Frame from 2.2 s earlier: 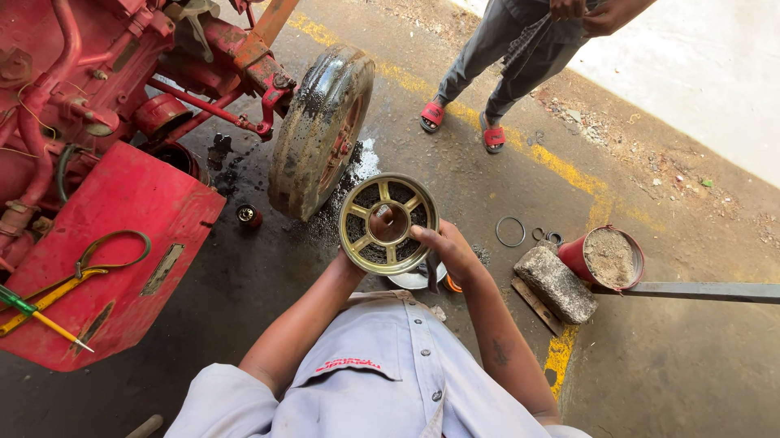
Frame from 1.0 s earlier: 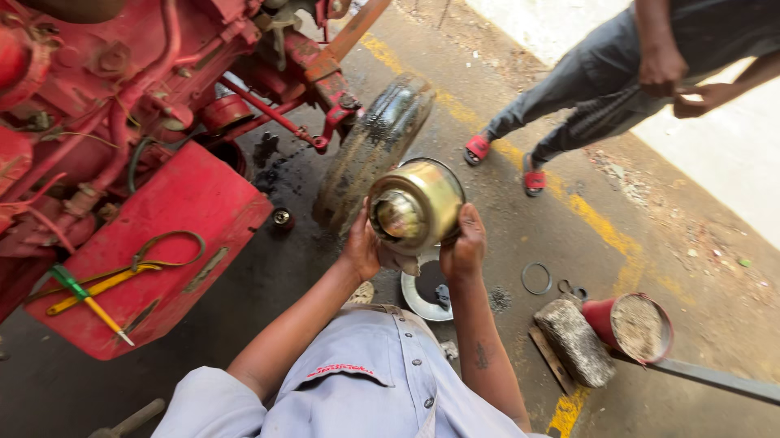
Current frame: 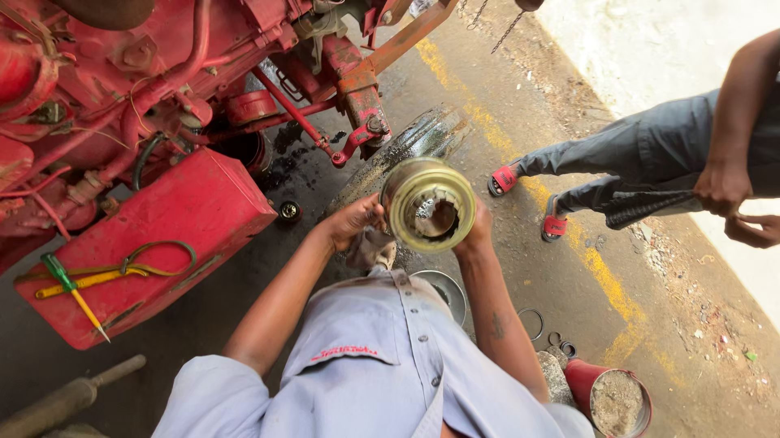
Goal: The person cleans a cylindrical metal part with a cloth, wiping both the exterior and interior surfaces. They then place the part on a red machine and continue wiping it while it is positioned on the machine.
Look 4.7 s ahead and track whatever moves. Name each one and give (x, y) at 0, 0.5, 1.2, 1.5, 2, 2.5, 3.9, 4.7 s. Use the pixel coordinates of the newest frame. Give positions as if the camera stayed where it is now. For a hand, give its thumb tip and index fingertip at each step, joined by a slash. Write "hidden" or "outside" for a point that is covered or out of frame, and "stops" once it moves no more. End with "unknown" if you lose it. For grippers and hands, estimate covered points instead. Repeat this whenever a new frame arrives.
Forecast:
cylindrical brass-colored metal air filter: (428, 206) (401, 173) (417, 161) (440, 135) (438, 144) (442, 143) (452, 134) (452, 134)
gray cleaning cloth: (369, 249) (370, 228) (381, 209) (374, 211) (407, 186) (438, 173) (452, 173) (498, 168)
left hand: (380, 211)/(402, 210) (352, 154)/(386, 160) (368, 150)/(387, 168) (348, 164)/(368, 175) (393, 151)/(403, 159) (425, 144)/(430, 146) (444, 175)/(438, 159) (474, 157)/(471, 140)
right hand: (465, 189)/(449, 182) (461, 159)/(453, 153) (437, 169)/(440, 167) (440, 152)/(439, 150) (436, 164)/(435, 154) (443, 160)/(467, 142) (477, 167)/(471, 161) (506, 140)/(498, 136)

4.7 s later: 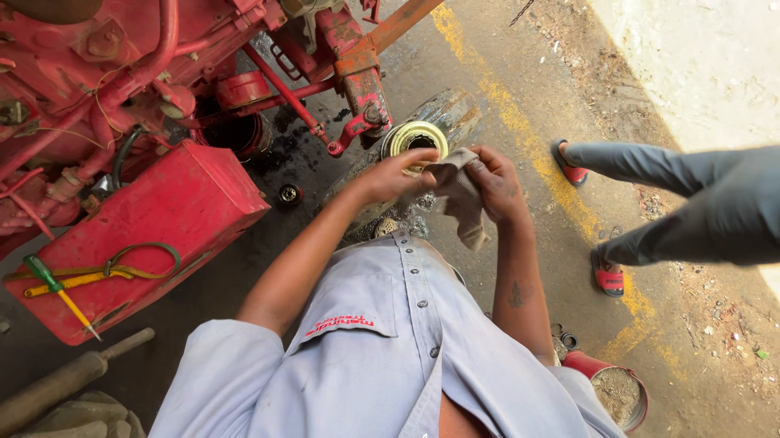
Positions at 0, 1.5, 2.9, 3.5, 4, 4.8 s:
cylindrical brass-colored metal air filter: (413, 145) (397, 139) (405, 118) (410, 114) (393, 135) (401, 134)
gray cleaning cloth: (459, 192) (413, 141) (411, 122) (393, 123) (397, 136) (397, 131)
left hand: (432, 180)/(432, 157) (378, 157)/(377, 138) (397, 123)/(387, 101) (379, 129)/(385, 98) (362, 123)/(361, 113) (365, 130)/(370, 126)
right hand: (469, 160)/(462, 155) (406, 178)/(411, 153) (399, 151)/(403, 132) (388, 149)/(408, 143) (380, 164)/(391, 153) (387, 160)/(398, 138)

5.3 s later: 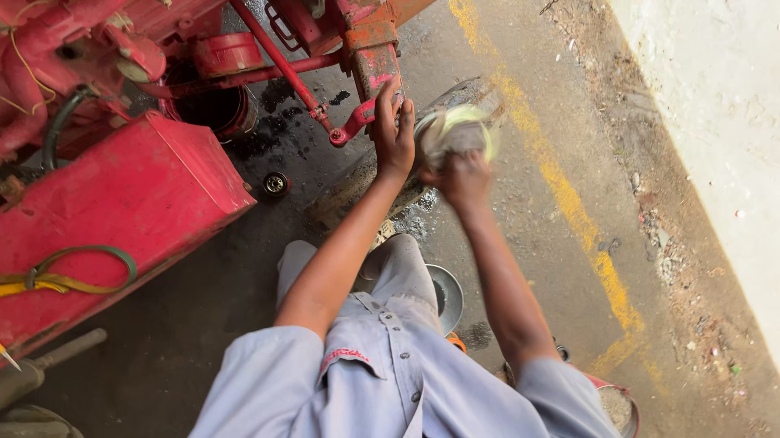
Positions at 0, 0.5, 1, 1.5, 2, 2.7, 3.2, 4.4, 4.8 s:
cylindrical brass-colored metal air filter: (456, 137) (510, 100) (467, 127) (623, 63) (487, 118) (496, 108) (592, 85) (708, 91) (482, 137)
gray cleaning cloth: (456, 139) (526, 102) (464, 127) (629, 64) (475, 112) (510, 107) (613, 59) (731, 99) (470, 130)
left hand: (406, 103)/(395, 79) (394, 117)/(390, 108) (389, 114)/(387, 104) (386, 127)/(385, 119) (378, 124)/(384, 122) (382, 125)/(386, 121) (379, 118)/(384, 114) (396, 112)/(400, 105) (391, 131)/(392, 123)
right hand: (434, 153)/(469, 132) (475, 127)/(518, 121) (434, 150)/(469, 124) (576, 80)/(629, 80) (459, 133)/(488, 127) (489, 106)/(519, 108) (594, 80)/(642, 45) (692, 63)/(740, 89) (439, 151)/(470, 145)

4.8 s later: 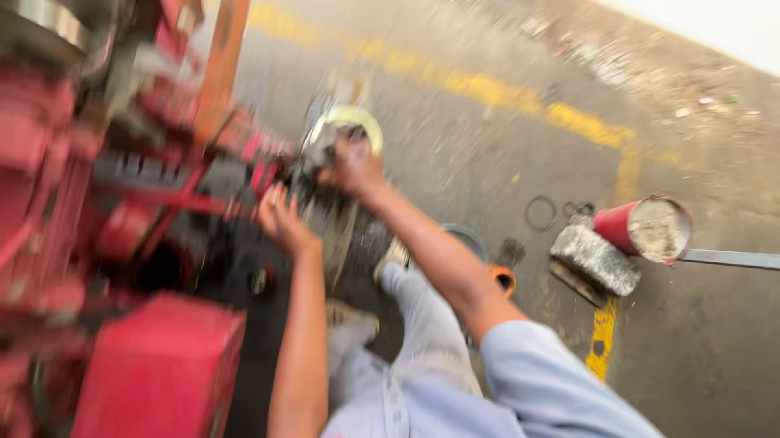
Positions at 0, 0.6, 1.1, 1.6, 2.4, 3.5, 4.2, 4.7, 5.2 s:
cylindrical brass-colored metal air filter: (342, 140) (383, 191) (371, 234) (345, 267) (362, 262) (341, 306) (311, 300) (314, 284) (312, 285)
gray cleaning cloth: (329, 144) (452, 191) (443, 209) (411, 200) (426, 164) (379, 262) (292, 365) (290, 320) (309, 268)
left hand: (274, 194)/(273, 187) (351, 200)/(343, 174) (314, 227)/(342, 205) (320, 274)/(324, 246) (329, 270)/(353, 250) (281, 309)/(291, 285) (246, 324)/(243, 299) (261, 296)/(268, 272) (246, 306)/(254, 282)
right hand: (322, 177)/(340, 152) (447, 178)/(407, 168) (420, 198)/(401, 188) (397, 193)/(391, 203) (431, 183)/(427, 180) (385, 251)/(375, 227) (302, 410)/(275, 434) (305, 319)/(285, 309) (307, 264)/(296, 241)

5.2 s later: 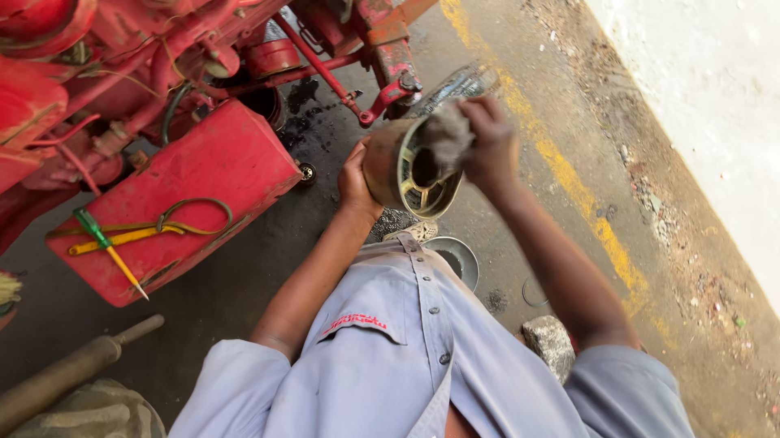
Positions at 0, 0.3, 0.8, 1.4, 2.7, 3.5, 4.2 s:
cylindrical brass-colored metal air filter: (412, 167) (411, 161) (408, 133) (407, 151) (398, 168) (374, 162) (354, 156)
gray cleaning cloth: (447, 135) (443, 165) (419, 160) (421, 167) (469, 152) (510, 115) (452, 147)
left hand: (361, 146)/(380, 134) (359, 147)/(377, 131) (359, 132)/(374, 113) (352, 135)/(368, 122) (343, 135)/(365, 121) (317, 142)/(340, 119) (290, 152)/(310, 128)
right hand: (446, 134)/(459, 109) (455, 183)/(462, 173) (402, 197)/(404, 166) (435, 188)/(439, 161) (441, 154)/(442, 141) (506, 112)/(505, 90) (471, 133)/(451, 127)

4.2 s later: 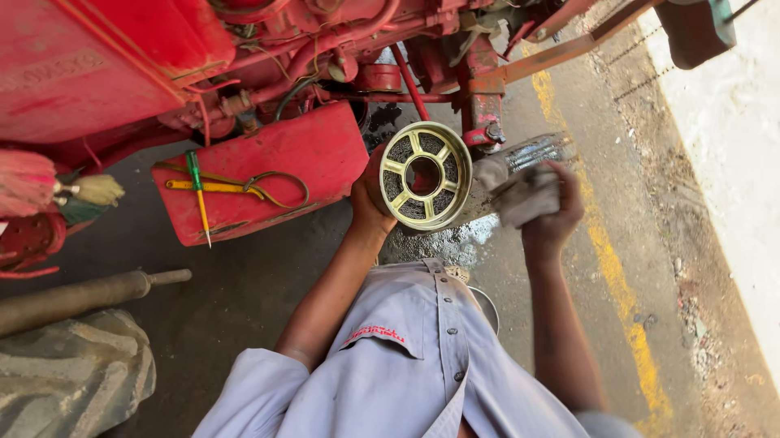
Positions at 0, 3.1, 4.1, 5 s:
cylindrical brass-colored metal air filter: (423, 175) (235, 156) (248, 142) (250, 165)
gray cleaning cloth: (522, 191) outside outside outside
left hand: (367, 156)/(392, 139) (210, 162)/(208, 149) (201, 160)/(212, 136) (199, 171)/(207, 146)
right hand: (543, 183)/(526, 174) outside outside outside

